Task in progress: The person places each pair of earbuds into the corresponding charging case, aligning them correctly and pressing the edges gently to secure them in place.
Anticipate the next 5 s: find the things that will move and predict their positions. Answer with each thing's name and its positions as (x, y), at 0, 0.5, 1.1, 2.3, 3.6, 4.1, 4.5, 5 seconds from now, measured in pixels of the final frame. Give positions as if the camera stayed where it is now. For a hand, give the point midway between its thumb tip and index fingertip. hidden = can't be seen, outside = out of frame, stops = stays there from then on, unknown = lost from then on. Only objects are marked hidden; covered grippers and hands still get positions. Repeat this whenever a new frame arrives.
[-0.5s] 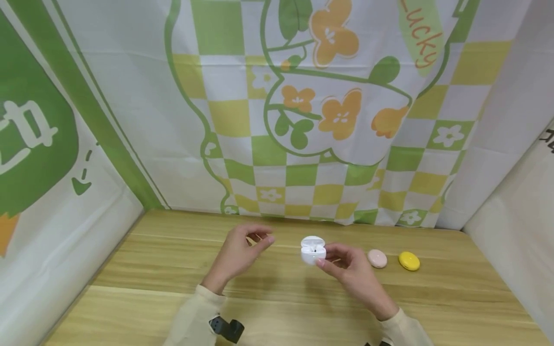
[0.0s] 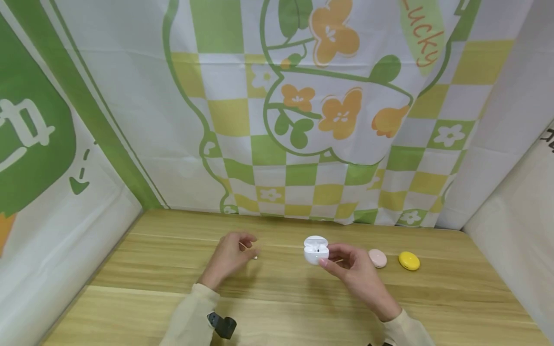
white earbud: (255, 257) (250, 256) (250, 257) (289, 240) (304, 246) (304, 251) stops
left hand: (252, 244) (244, 251) (242, 255) (280, 239) (295, 245) (294, 243) (289, 236) (291, 237)

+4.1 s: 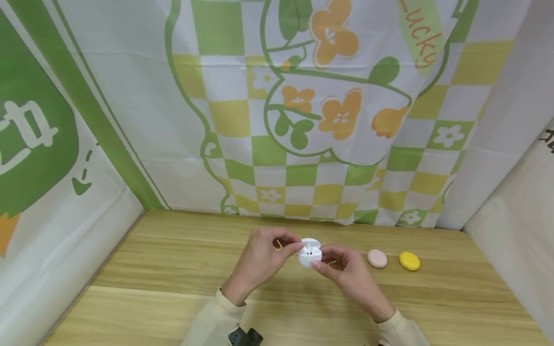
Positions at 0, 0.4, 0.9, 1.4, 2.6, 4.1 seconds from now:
white earbud charging case: (310, 254) (309, 254) (307, 254) (308, 254) (310, 253) (324, 255)
left hand: (294, 243) (289, 236) (292, 237) (295, 241) (297, 250) (266, 236)

